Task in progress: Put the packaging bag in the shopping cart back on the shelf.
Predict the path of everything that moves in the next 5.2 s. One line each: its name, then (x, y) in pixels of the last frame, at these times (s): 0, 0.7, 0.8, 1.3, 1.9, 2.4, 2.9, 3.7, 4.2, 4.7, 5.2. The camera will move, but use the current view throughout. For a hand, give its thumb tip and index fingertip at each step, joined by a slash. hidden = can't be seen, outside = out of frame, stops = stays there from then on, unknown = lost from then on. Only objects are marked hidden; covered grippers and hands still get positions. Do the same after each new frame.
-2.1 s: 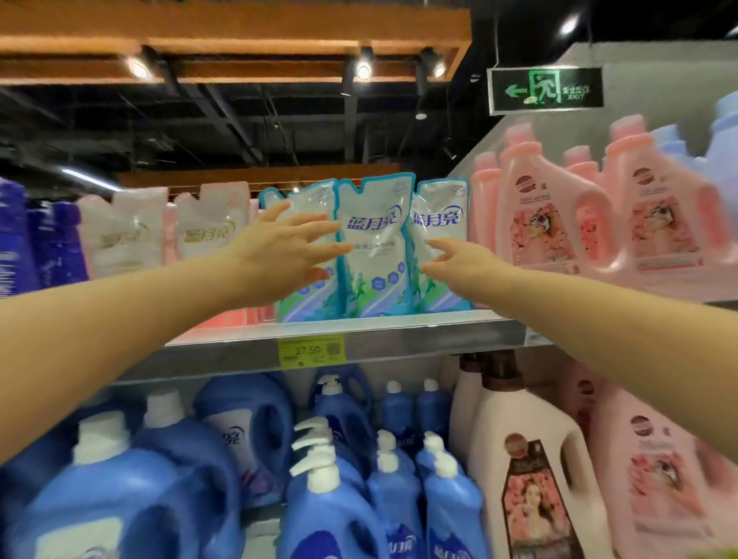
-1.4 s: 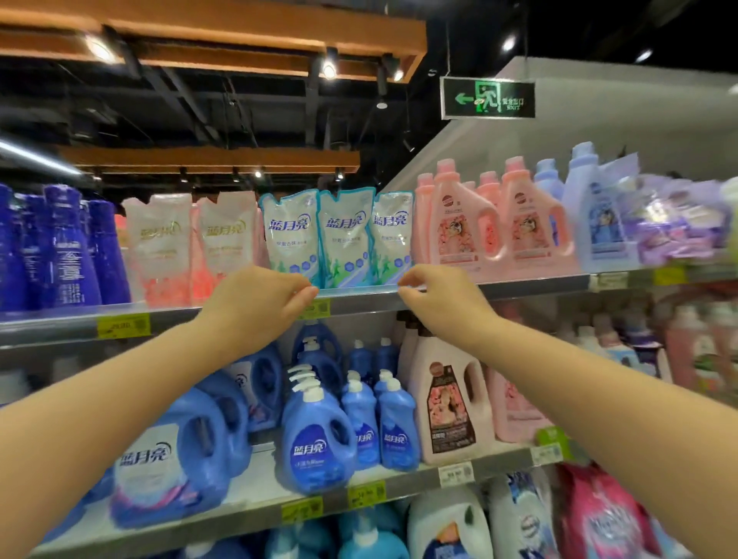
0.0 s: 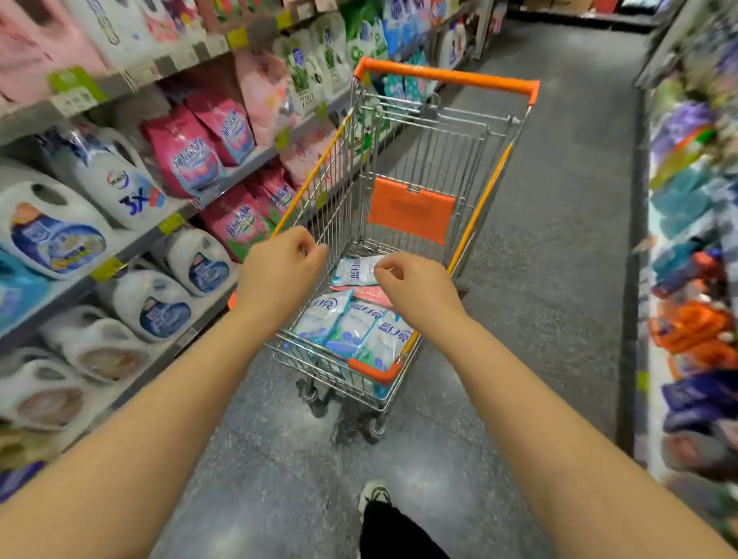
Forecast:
white and blue detergent pouch: (322, 317) (322, 317) (322, 317) (321, 327) (333, 285) (223, 184) outside hidden outside outside outside
left hand: (320, 240)/(313, 252) (316, 293)/(301, 299) (316, 302)/(304, 310) (308, 326)/(290, 335) (316, 287)/(318, 298) (192, 172)/(238, 190) outside unknown
right hand: (381, 266)/(372, 268) (343, 290)/(347, 292) (338, 306)/(340, 310) (316, 323)/(320, 328) (344, 280)/(342, 288) (217, 162)/(225, 177) outside unknown

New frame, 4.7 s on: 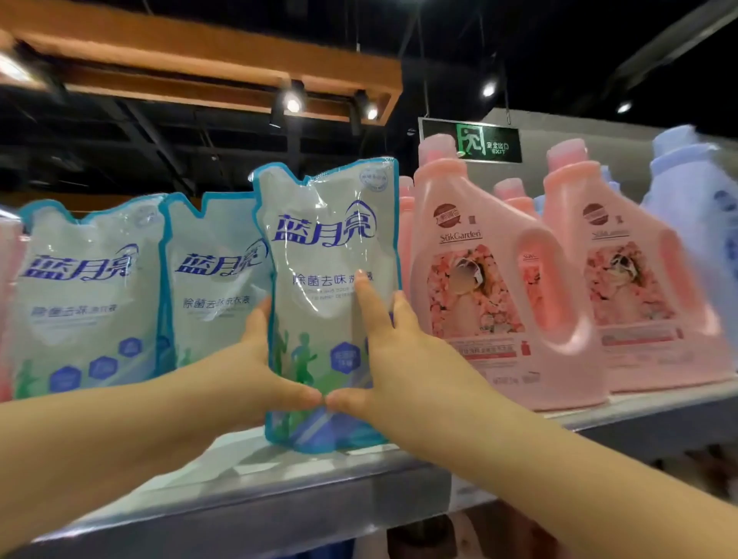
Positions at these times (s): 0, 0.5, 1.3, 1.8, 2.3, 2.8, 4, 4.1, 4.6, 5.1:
white and blue detergent pouch: (332, 302) (337, 304) (351, 296) stops
left hand: (323, 409)/(292, 293) (331, 401)/(290, 313) (311, 335)/(311, 277) unknown
right hand: (319, 397)/(347, 265) (335, 389)/(357, 277) (371, 324)/(369, 301) unknown

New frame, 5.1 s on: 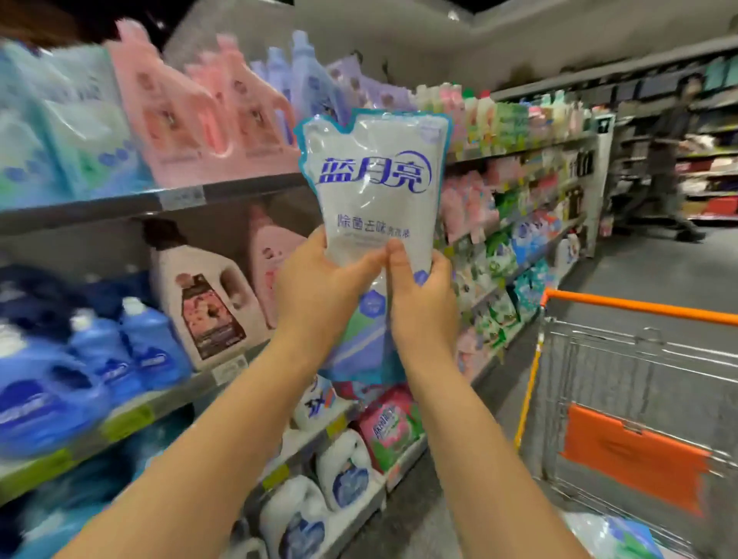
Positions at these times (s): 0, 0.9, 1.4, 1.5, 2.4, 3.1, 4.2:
white and blue detergent pouch: (374, 246) outside outside outside outside outside outside
left hand: (390, 249)/(374, 234) outside outside outside outside outside (51, 149)/(53, 155)
right hand: (400, 239)/(417, 245) outside outside/(13, 114) outside/(17, 86) outside/(5, 110) (38, 160)/(42, 153) (63, 135)/(62, 138)

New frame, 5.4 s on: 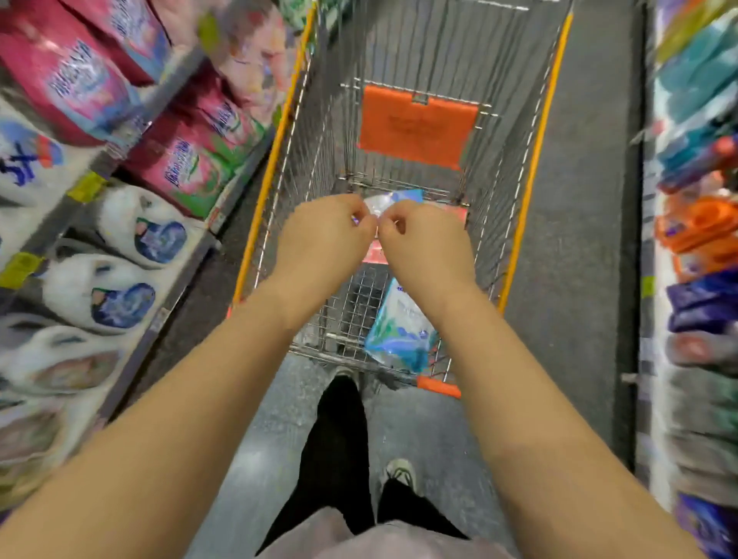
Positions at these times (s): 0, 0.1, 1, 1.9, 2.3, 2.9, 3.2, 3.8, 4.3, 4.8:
white and blue detergent pouch: (402, 324) (402, 324) (408, 322) (407, 283) (400, 204) hidden hidden hidden hidden hidden
left hand: (368, 209)/(370, 223) (383, 218)/(381, 228) (401, 297)/(386, 302) (397, 244)/(393, 252) (366, 161)/(371, 163) unknown
right hand: (389, 215)/(379, 227) (402, 218)/(396, 229) (408, 304)/(440, 318) (401, 270)/(408, 275) (383, 195)/(399, 182) unknown

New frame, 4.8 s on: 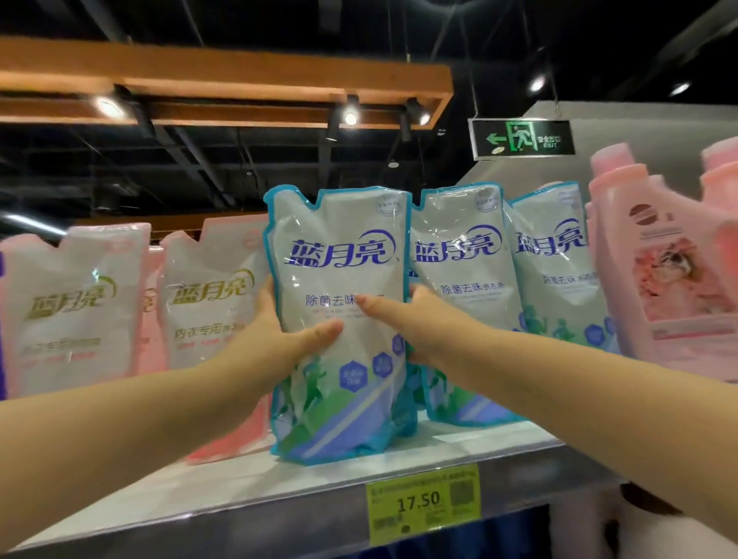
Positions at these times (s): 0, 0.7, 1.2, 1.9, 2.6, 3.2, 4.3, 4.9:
white and blue detergent pouch: (467, 297) (467, 297) (467, 297) (471, 298) (480, 300) (490, 296) stops
white and blue detergent pouch: (343, 320) (348, 319) (349, 316) (348, 312) (345, 308) (352, 309) (344, 288) (344, 288)
left hand: (350, 328)/(298, 268) (359, 366)/(288, 301) (357, 370)/(297, 307) (369, 377)/(293, 307) (374, 386)/(294, 313) (397, 385)/(311, 307) unknown
right hand: (336, 293)/(381, 287) (354, 376)/(363, 278) (350, 374)/(366, 275) (469, 350)/(496, 302) (503, 337)/(509, 344) (498, 348)/(506, 352) unknown

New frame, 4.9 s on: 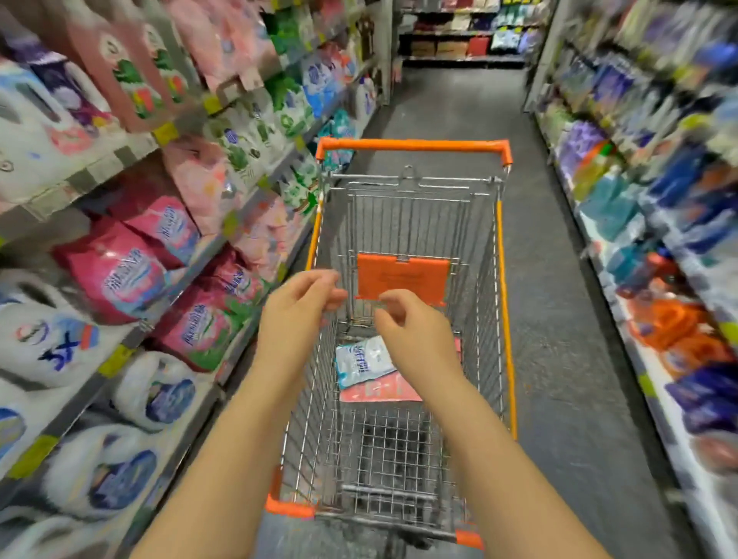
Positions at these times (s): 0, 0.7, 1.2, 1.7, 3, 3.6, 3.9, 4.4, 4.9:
pink and white detergent pouch: (379, 390) (379, 390) (383, 392) (384, 412) hidden hidden hidden hidden hidden
left hand: (331, 274)/(344, 279) (391, 376)/(372, 372) (385, 400)/(377, 411) (369, 391)/(390, 394) unknown
right hand: (377, 310)/(374, 295) (415, 392)/(416, 367) (399, 387)/(392, 374) (390, 410)/(388, 405) unknown

